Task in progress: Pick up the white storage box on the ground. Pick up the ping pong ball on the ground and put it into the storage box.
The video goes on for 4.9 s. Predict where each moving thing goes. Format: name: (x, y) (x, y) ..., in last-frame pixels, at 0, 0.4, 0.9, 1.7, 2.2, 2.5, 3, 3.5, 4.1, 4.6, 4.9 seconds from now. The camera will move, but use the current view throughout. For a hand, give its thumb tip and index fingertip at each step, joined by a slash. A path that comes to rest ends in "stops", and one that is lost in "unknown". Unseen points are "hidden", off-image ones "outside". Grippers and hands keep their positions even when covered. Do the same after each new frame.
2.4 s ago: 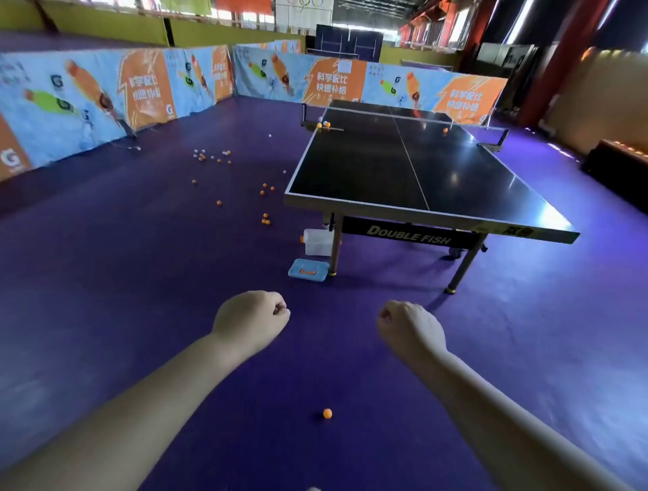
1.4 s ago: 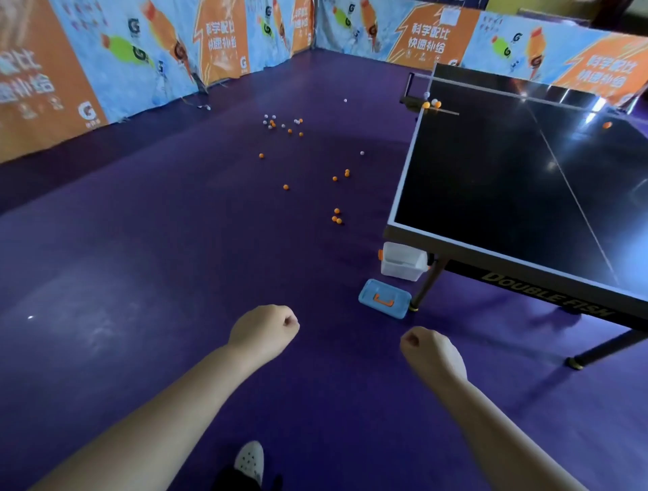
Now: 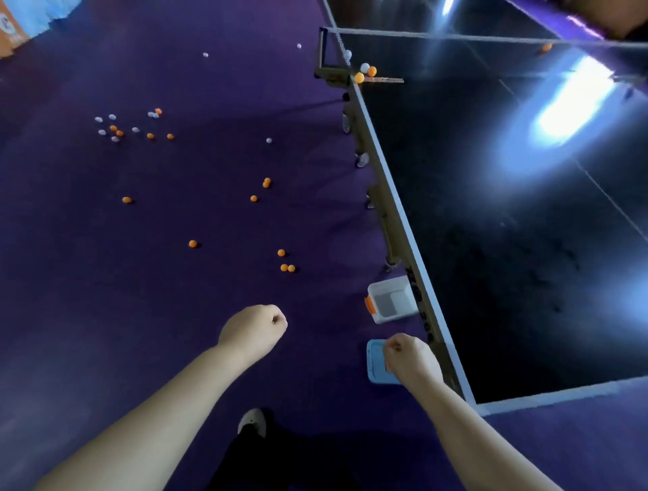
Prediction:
white storage box with orange latches: (392, 300) (392, 300) (392, 300) (388, 295) (341, 279) (320, 266) (331, 245) (433, 389) outside outside outside
left hand: (277, 316)/(282, 330) (309, 254)/(313, 263) (331, 252)/(332, 259) (319, 269)/(321, 266) (309, 261)/(311, 260) (294, 242)/(291, 237) (289, 216)/(285, 218) (385, 377)/(371, 366) outside outside outside
right hand: (395, 351)/(388, 362) (382, 310)/(380, 315) (369, 301)/(368, 299) (373, 300)/(371, 301) (338, 290)/(340, 291) (321, 281)/(321, 277) (333, 274)/(330, 272) outside outside outside outside

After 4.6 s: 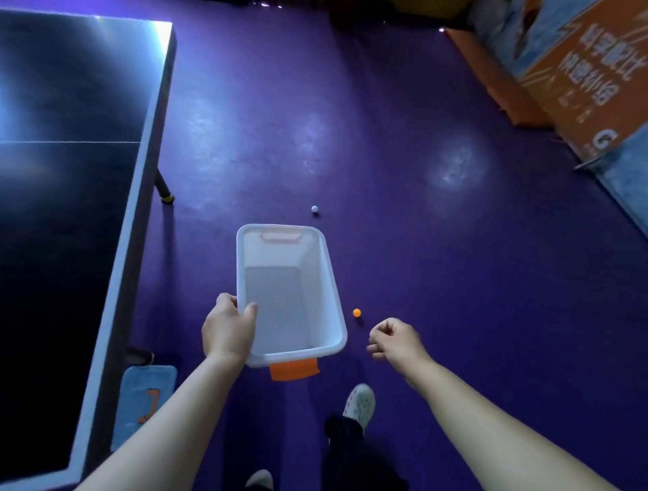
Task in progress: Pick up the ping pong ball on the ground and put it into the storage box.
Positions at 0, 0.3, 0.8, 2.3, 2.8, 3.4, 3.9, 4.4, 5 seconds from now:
white storage box with orange latches: (290, 296) (317, 249) (320, 243) (290, 199) (286, 185) (271, 195) (273, 162) (273, 97) (289, 104)
orange ping pong ball: (356, 313) (356, 313) (356, 313) (340, 219) hidden hidden (293, 160) (279, 109) (311, 115)
white ping pong ball: (315, 210) (315, 210) (315, 210) (315, 210) (315, 210) (310, 208) (288, 154) (273, 98) (308, 100)
left hand: (250, 301)/(239, 308) (289, 252)/(283, 256) (307, 244)/(303, 245) (277, 196)/(274, 200) (278, 187)/(276, 189) (263, 198)/(261, 198) (267, 166)/(265, 168) (259, 105)/(255, 106) (285, 106)/(283, 109)
right hand: (376, 333)/(374, 339) (397, 276)/(393, 277) (375, 269)/(372, 267) (334, 212)/(337, 212) (327, 191)/(322, 188) (308, 208)/(308, 205) (284, 151)/(286, 153) (277, 106)/(272, 101) (314, 96)/(300, 86)

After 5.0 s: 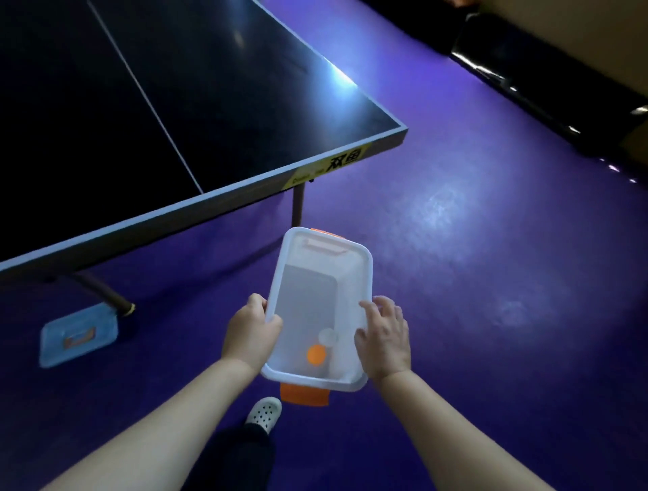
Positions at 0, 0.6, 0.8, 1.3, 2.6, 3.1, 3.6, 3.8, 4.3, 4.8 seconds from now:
white storage box with orange latches: (319, 310) (95, 462) outside outside outside outside outside outside outside outside
orange ping pong ball: (316, 354) outside outside outside outside outside outside outside outside outside
white ping pong ball: (327, 337) outside outside outside outside outside outside outside outside outside
left hand: (272, 314)/(266, 314) outside outside unknown
right hand: (363, 338)/(361, 307) (188, 439)/(173, 376) outside outside outside outside outside outside outside outside

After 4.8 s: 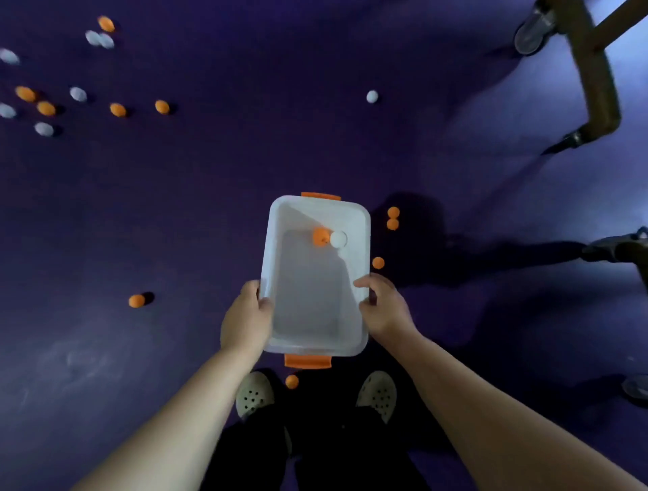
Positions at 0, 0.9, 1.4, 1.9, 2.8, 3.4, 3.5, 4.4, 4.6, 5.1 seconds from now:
white storage box with orange latches: (316, 276) (307, 260) (306, 265) stops
orange ping pong ball: (321, 237) (314, 246) (304, 257) (304, 257) (304, 257) (304, 257) (304, 257) (304, 257) (304, 257) hidden
white ping pong ball: (338, 239) (327, 238) (316, 245) stops
orange ping pong ball: (378, 262) (378, 262) (365, 262) (314, 291) (314, 291) (314, 291) (314, 291) (314, 291) (314, 291) hidden
orange ping pong ball: (292, 382) (292, 382) (292, 382) (292, 382) (291, 276) hidden hidden (312, 249) (312, 249) hidden
orange ping pong ball: (392, 224) (392, 224) (392, 224) (392, 224) (392, 224) (390, 225) (389, 224) (350, 245) (339, 250) hidden
orange ping pong ball: (394, 213) (394, 213) (394, 213) (394, 213) (394, 213) (394, 213) (394, 213) (377, 223) (344, 234) hidden
left hand: (261, 297)/(264, 286) (271, 268)/(271, 263) (265, 274)/(258, 256) (260, 332)/(256, 319) (301, 278)/(293, 260) (328, 255)/(328, 242) (326, 249)/(326, 237) (314, 244)/(316, 235) (310, 244)/(312, 232) (340, 266)/(344, 256)
right hand: (368, 304)/(355, 284) (341, 270)/(340, 256) (363, 272)/(363, 258) (327, 267)/(334, 243) (361, 274)/(364, 256) (384, 235)/(389, 223) (381, 234)/(389, 225) (368, 225)/(376, 224) (340, 240)/(342, 237) (397, 268)/(389, 269)

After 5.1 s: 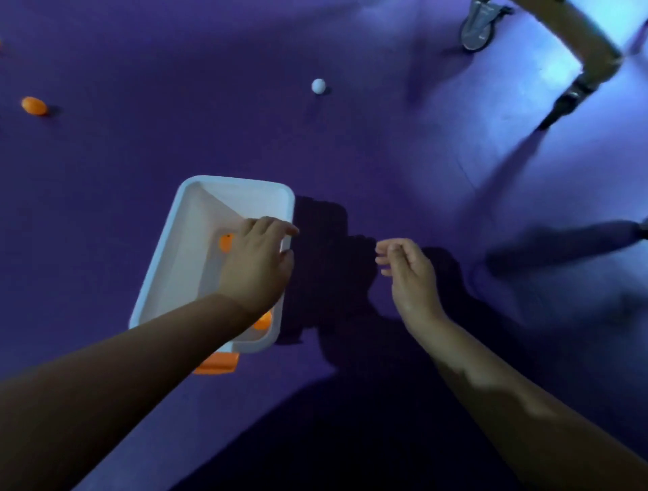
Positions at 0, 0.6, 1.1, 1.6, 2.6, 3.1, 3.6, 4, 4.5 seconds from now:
orange ping pong ball: hidden outside outside outside hidden hidden (554, 490) (359, 259) hidden
orange ping pong ball: hidden outside outside outside (269, 268) hidden hidden hidden hidden
yellow-orange ping pong ball: hidden hidden hidden hidden hidden hidden (257, 288) (246, 283) (232, 276)
left hand: (284, 251)/(290, 235) (425, 346)/(438, 339) (413, 353)/(423, 344) (429, 364)/(433, 352) (207, 231)/(227, 210) (310, 247)/(307, 244) (370, 274)/(363, 268) (288, 230)/(288, 216) (120, 244)/(125, 231)
right hand: (394, 245)/(379, 248) outside outside outside (241, 284)/(254, 250) (429, 320)/(431, 304) (547, 488)/(554, 465) (338, 262)/(351, 241) (267, 276)/(290, 235)

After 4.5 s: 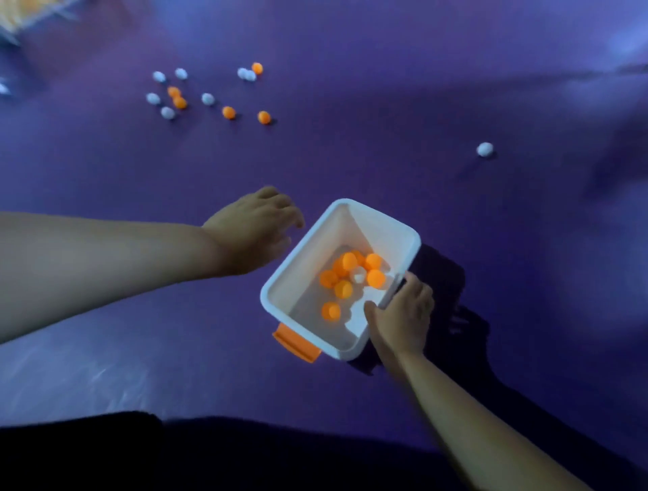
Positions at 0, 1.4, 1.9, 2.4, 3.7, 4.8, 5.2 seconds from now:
white storage box with orange latches: (341, 279) (191, 177) (161, 161) (166, 146) (354, 93) (339, 70) (329, 62)
white ping pong ball: (357, 274) (185, 176) (169, 175) (152, 173) (359, 110) (344, 95) (336, 86)
yellow-orange ping pong ball: (343, 290) (155, 193) (128, 184) (135, 177) (352, 119) (338, 103) (328, 92)
orange ping pong ball: hidden (115, 255) (101, 148) hidden hidden hidden hidden
white ping pong ball: (485, 150) (485, 150) (485, 150) (485, 150) (480, 149) (318, 111) (321, 98)
left hand: (291, 237)/(294, 228) (116, 260)/(124, 248) (97, 138)/(120, 132) (134, 156)/(144, 138) (326, 93)/(328, 92) (310, 64)/(311, 63) (282, 59)/(282, 52)
right hand: (369, 302)/(403, 277) (194, 186)/(202, 184) (168, 164)/(176, 157) (183, 141)/(189, 138) (462, 131)/(475, 121) (364, 81)/(368, 85) (353, 76)/(356, 78)

